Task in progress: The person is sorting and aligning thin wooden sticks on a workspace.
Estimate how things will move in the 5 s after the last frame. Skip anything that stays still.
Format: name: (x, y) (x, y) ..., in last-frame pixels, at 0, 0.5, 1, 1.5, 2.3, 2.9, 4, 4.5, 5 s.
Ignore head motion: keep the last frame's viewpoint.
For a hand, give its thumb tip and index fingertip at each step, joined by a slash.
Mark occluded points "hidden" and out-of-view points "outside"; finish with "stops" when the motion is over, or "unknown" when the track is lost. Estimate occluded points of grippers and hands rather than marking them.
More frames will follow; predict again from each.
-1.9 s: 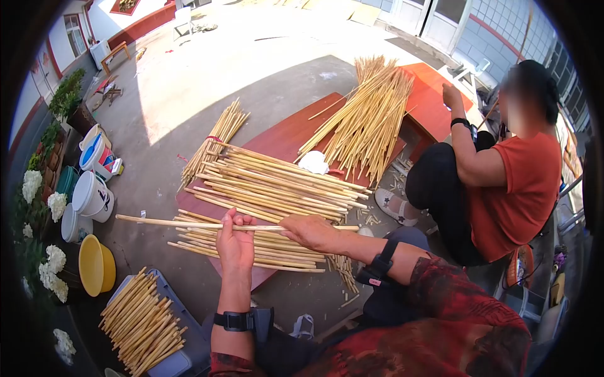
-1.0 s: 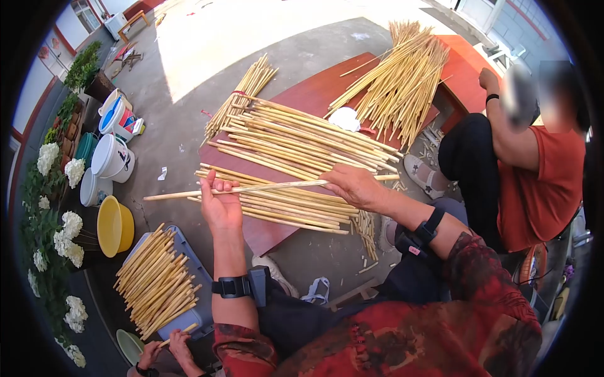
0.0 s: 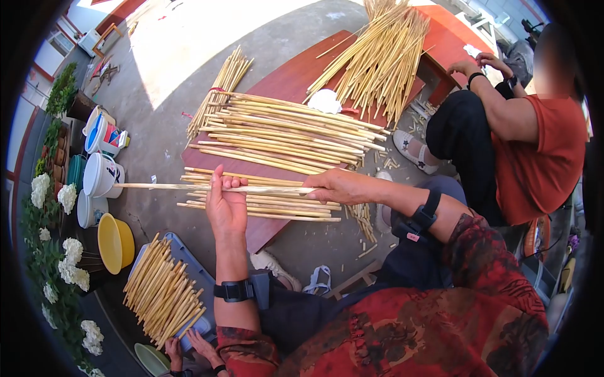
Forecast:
long pale wooden stick: (241, 189) (226, 173) (217, 166) (217, 177) (225, 172) (226, 186) (272, 190) (241, 203) (242, 210)
left hand: (220, 175)/(227, 165) (267, 175)/(265, 161) (250, 178)/(248, 162) (211, 177)/(214, 163) (232, 174)/(235, 161) (210, 176)/(215, 165) (213, 176)/(227, 168) (153, 205)/(160, 193) (147, 216)/(152, 207)
right hand: (310, 198)/(304, 196) (295, 191)/(292, 191) (287, 194)/(284, 190) (298, 208)/(292, 192) (301, 198)/(298, 186) (299, 204)/(299, 197) (293, 199)/(298, 193) (309, 200)/(313, 192) (326, 198)/(328, 191)

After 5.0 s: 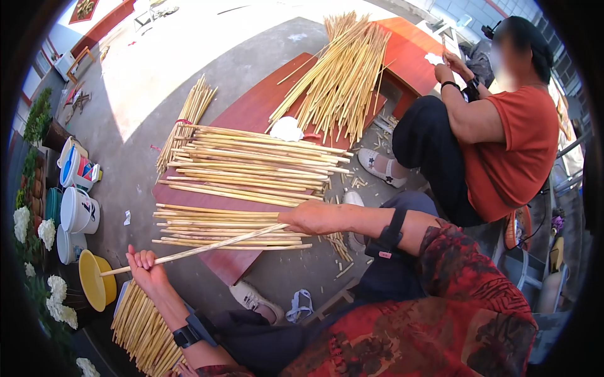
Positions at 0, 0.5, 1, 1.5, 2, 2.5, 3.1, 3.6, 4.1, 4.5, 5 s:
long pale wooden stick: (212, 246) (221, 228) (199, 220) (214, 220) (243, 210) (267, 213) (260, 212) (258, 217) (244, 219) (237, 227) (224, 240)
left hand: (123, 255)/(127, 246) (136, 241)/(140, 230) (223, 208)/(229, 200) (176, 217)/(185, 211) (151, 230)/(156, 221) (159, 223)/(167, 215) (163, 224)/(167, 210) (142, 235)/(143, 222) (183, 216)/(192, 200) (143, 230)/(150, 219) (123, 261)/(125, 250)
right hand: (291, 228)/(294, 221) (300, 207)/(301, 203) (260, 223)/(264, 214) (288, 205)/(289, 201) (313, 195)/(313, 191) (286, 217)/(283, 211) (289, 214)/(282, 207) (289, 222)/(280, 214) (265, 224)/(263, 216) (265, 232)/(268, 226) (312, 211)/(310, 207)

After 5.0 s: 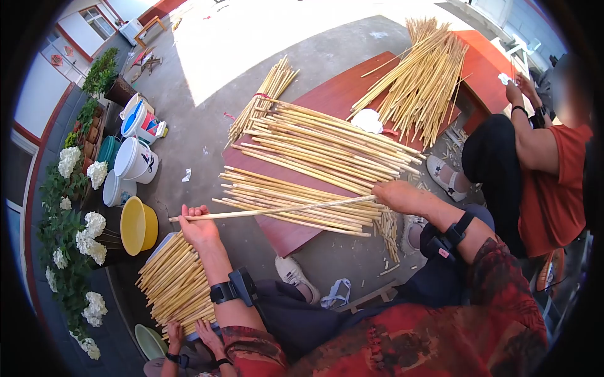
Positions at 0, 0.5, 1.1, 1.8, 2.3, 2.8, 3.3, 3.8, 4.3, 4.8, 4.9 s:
long pale wooden stick: (293, 208) (299, 194) hidden hidden hidden hidden hidden hidden hidden hidden hidden
thick yellowish wooden stick: hidden hidden (301, 169) (295, 169) (293, 172) (293, 170) (291, 165) (259, 160) (267, 194) (275, 162) (283, 159)
left hand: (179, 210)/(185, 199) (264, 189)/(274, 183) (281, 198)/(288, 196) (290, 202)/(297, 199) (287, 202)/(294, 199) (290, 202)/(295, 199) (287, 198)/(293, 196) (291, 176)/(294, 171) (230, 167)/(245, 159) (294, 165)/(302, 154) (307, 169)/(315, 157)
right hand: (381, 199)/(380, 196) (357, 201)/(355, 201) (355, 199)/(355, 199) (344, 186)/(344, 186) (341, 180)/(339, 173) (338, 180)/(337, 175) (335, 180)/(335, 174) (313, 204)/(317, 199) (343, 222)/(343, 234) (344, 202)/(339, 212) (342, 198)/(340, 209)

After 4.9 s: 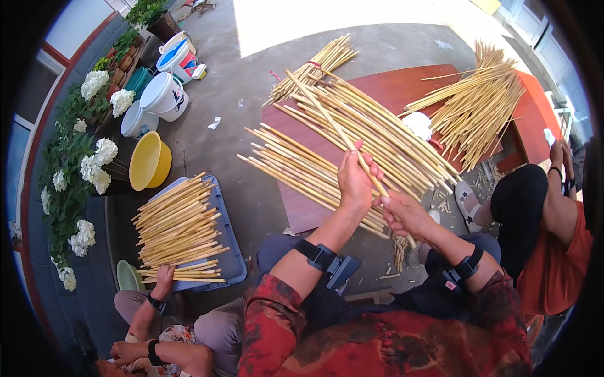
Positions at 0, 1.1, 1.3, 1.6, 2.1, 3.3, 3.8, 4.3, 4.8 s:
thick yellowish wooden stick: (346, 139) (291, 149) (282, 150) (275, 153) (276, 155) (273, 158) (391, 83) (396, 90) (257, 184)
left hand: (356, 156)/(365, 146) (336, 160)/(345, 162) (333, 162)/(342, 164) (326, 163)/(336, 164) (300, 154)/(316, 151) unknown
right hand: (383, 197)/(376, 207) (363, 195)/(357, 201) (353, 201)/(352, 205) (349, 202)/(348, 207) (352, 207)/(349, 210) (354, 204)/(350, 206) (412, 135)/(401, 132) (395, 146)/(389, 144) (343, 183)/(342, 182)

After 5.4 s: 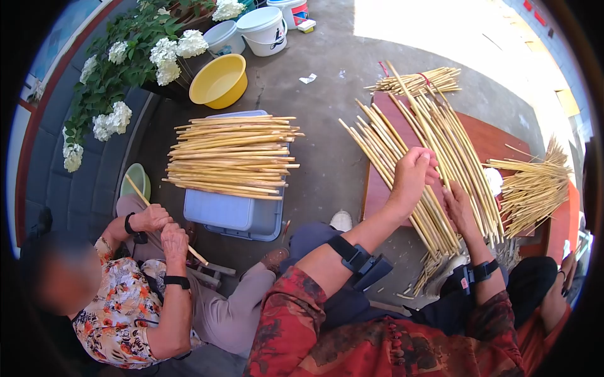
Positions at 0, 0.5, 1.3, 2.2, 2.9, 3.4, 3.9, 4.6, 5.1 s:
thick yellowish wooden stick: (427, 138) (314, 126) (460, 128) (421, 172) (433, 165) (428, 183) (423, 183) (431, 156) (436, 158)
left hand: (426, 154)/(434, 155) (416, 135)/(427, 134) (429, 157)/(431, 157) (382, 117)/(397, 114) (429, 145)/(436, 143) (393, 123)/(403, 118) (379, 118)/(388, 111) (436, 145)/(445, 150) (449, 157)/(456, 162)
right hand: (446, 187)/(443, 178) (343, 167)/(342, 156) (455, 200)/(446, 197) (464, 243)/(457, 239) (462, 232)/(452, 239) (467, 247)/(457, 251) (466, 248)/(466, 242) (458, 242)/(458, 233) (459, 239)/(453, 236)

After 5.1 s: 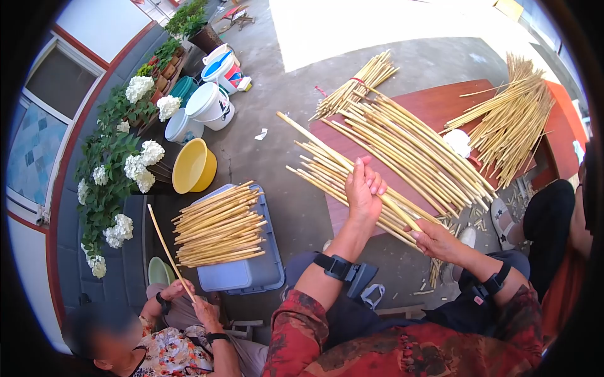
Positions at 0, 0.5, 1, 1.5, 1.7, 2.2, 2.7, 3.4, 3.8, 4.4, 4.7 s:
thick yellowish wooden stick: (355, 170) (362, 162) (352, 195) (353, 181) (348, 188) (355, 199) (364, 203) hidden hidden hidden hidden
left hand: (363, 163)/(375, 163) (390, 169)/(400, 171) (287, 163)/(302, 159) (369, 178)/(378, 177) (368, 188)/(375, 189) (365, 198)/(375, 211) (365, 211)/(366, 217) (377, 226)/(373, 224) (382, 229)/(377, 227) (378, 223)/(374, 222) (379, 225)/(375, 222)
right hand: (414, 232)/(409, 231) (417, 223)/(420, 216) (434, 230)/(437, 224) (415, 220)/(413, 213) (416, 223)/(412, 215) (417, 224)/(417, 223) (416, 223)/(422, 220) (419, 225)/(418, 222) (427, 204)/(425, 201) (423, 197)/(423, 195) (428, 190)/(428, 188)

